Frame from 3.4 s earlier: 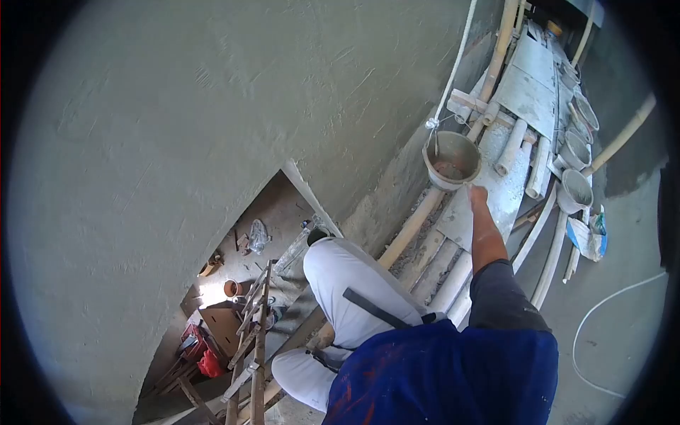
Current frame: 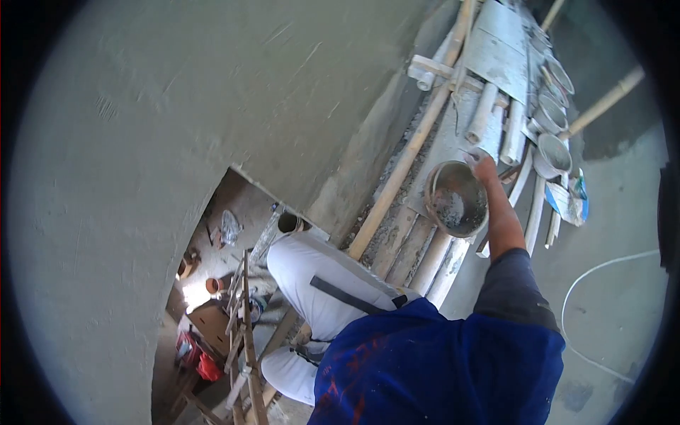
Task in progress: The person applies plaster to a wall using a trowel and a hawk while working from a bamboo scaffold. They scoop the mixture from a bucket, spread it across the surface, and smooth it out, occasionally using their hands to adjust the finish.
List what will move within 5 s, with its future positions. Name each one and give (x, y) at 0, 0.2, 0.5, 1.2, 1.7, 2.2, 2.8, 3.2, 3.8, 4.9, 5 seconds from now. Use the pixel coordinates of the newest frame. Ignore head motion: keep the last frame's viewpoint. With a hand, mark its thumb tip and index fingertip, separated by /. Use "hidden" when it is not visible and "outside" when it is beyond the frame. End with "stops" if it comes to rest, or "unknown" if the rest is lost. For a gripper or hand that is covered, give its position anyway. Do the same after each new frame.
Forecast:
grey mortar bucket with wire handle: (457, 199) (444, 209) (392, 208) (226, 360) (267, 309) hidden hidden hidden hidden hidden hidden
large plastering trowel with wooden handle: hidden outside outside outside outside outside outside outside (152, 420) hidden hidden
right hand: (466, 155)/(471, 154) (453, 171)/(460, 173) (412, 168)/(421, 173) (193, 323)/(201, 323) (265, 315)/(262, 307) (254, 312)/(251, 311) (259, 314)/(256, 309) (254, 317)/(250, 309) (240, 398)/(207, 392) unknown

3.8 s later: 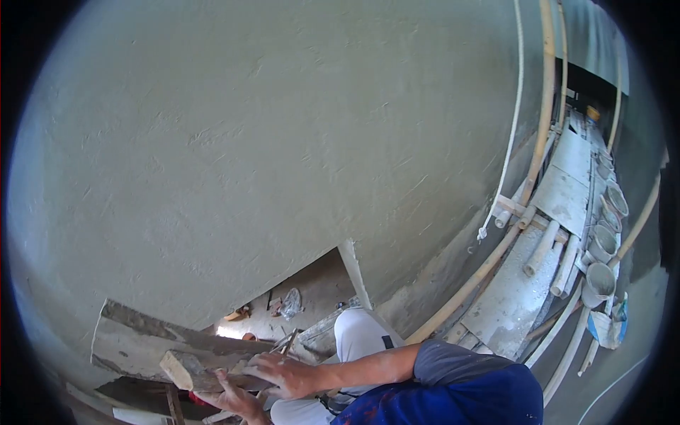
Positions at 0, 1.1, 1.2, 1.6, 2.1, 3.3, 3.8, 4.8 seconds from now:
large plastering trowel with wooden handle: (178, 353) (251, 130) (261, 122) (366, 95) (201, 225) (291, 163) (142, 292) (308, 71)
left hand: (215, 373)/(193, 374) (221, 402)/(203, 396) (218, 406)/(199, 401) outside outside outside outside outside
right hand: (270, 388)/(250, 367) (272, 149)/(280, 127) (290, 135)/(299, 112) (374, 116)/(387, 104) (232, 253)/(231, 236) (303, 187)/(312, 176) (174, 297)/(168, 269) (317, 89)/(330, 78)

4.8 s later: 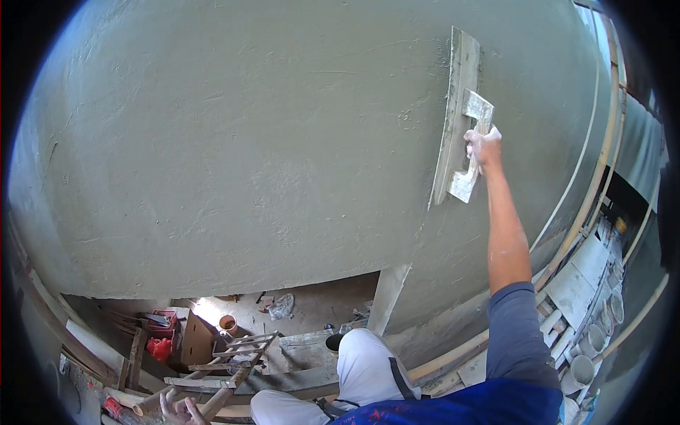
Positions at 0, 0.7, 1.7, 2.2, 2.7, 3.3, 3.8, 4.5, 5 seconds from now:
large plastering trowel with wooden handle: (459, 119) (410, 132) (355, 159) (455, 89) (473, 104) (477, 90) (472, 86) (485, 84) (375, 169)
left hand: (188, 399)/(162, 392) (197, 387)/(170, 381) (197, 384)/(167, 375) (193, 382)/(161, 377) (194, 377)/(163, 370) (193, 373)/(160, 364) (218, 353)/(183, 340) (212, 362)/(183, 350) (207, 365)/(179, 355)
right hand: (461, 136)/(471, 132) (442, 164)/(447, 141) (397, 187)/(399, 161) (466, 97)/(478, 91) (479, 111)/(482, 113) (483, 95)/(493, 93) (487, 97)/(497, 95) (494, 90)/(500, 87) (407, 209)/(417, 182)

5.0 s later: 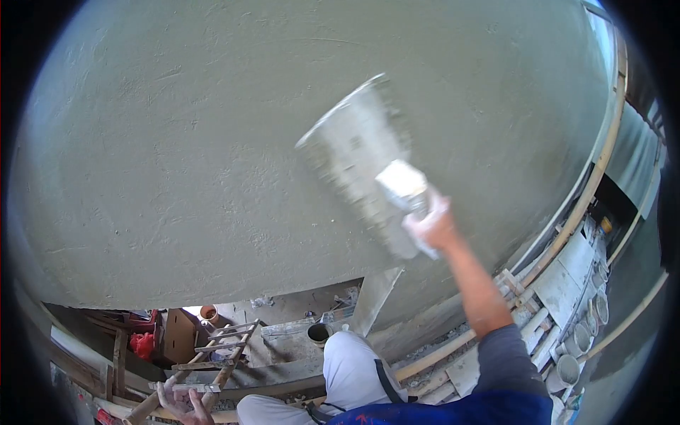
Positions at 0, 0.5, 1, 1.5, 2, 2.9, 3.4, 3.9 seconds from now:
large plastering trowel with wooden handle: (372, 165) (347, 227) (346, 213) (172, 275) (161, 263) (252, 229) (367, 209) (489, 213)
left hand: (188, 391)/(157, 382) (182, 420)/(148, 414) outside outside outside outside (261, 413)/(224, 407) (262, 357)/(264, 355)
right hand: (409, 215)/(422, 183) (371, 267)/(381, 255) (348, 259)/(359, 241) (204, 317)/(212, 294) (160, 314)/(161, 308) (239, 282)/(241, 275) (356, 258)/(360, 254) (483, 240)/(483, 233)

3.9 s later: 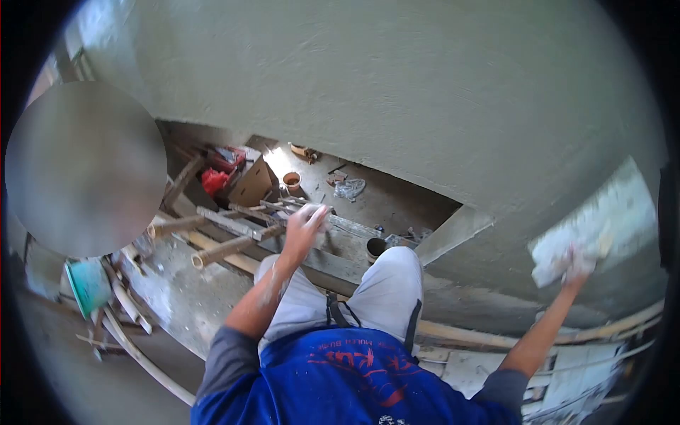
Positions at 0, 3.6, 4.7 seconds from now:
large plastering trowel with wooden handle: (593, 225) hidden (506, 301)

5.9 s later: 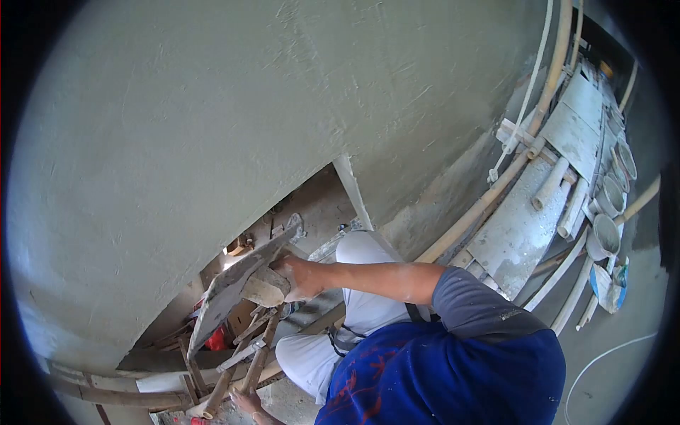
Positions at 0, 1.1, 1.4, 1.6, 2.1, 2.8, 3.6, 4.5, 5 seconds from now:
large plastering trowel with wooden handle: (244, 285) (288, 302) (296, 304) (291, 303) (319, 256) (341, 222) (331, 217) (323, 218) (320, 220)
right hand: (286, 305)/(268, 280) (314, 321)/(307, 308) (315, 319)/(311, 307) (309, 319)/(304, 305) (346, 286)/(344, 265) (358, 273)/(359, 256) (352, 263)/(353, 244) (349, 267)/(349, 251) (346, 268)/(346, 252)

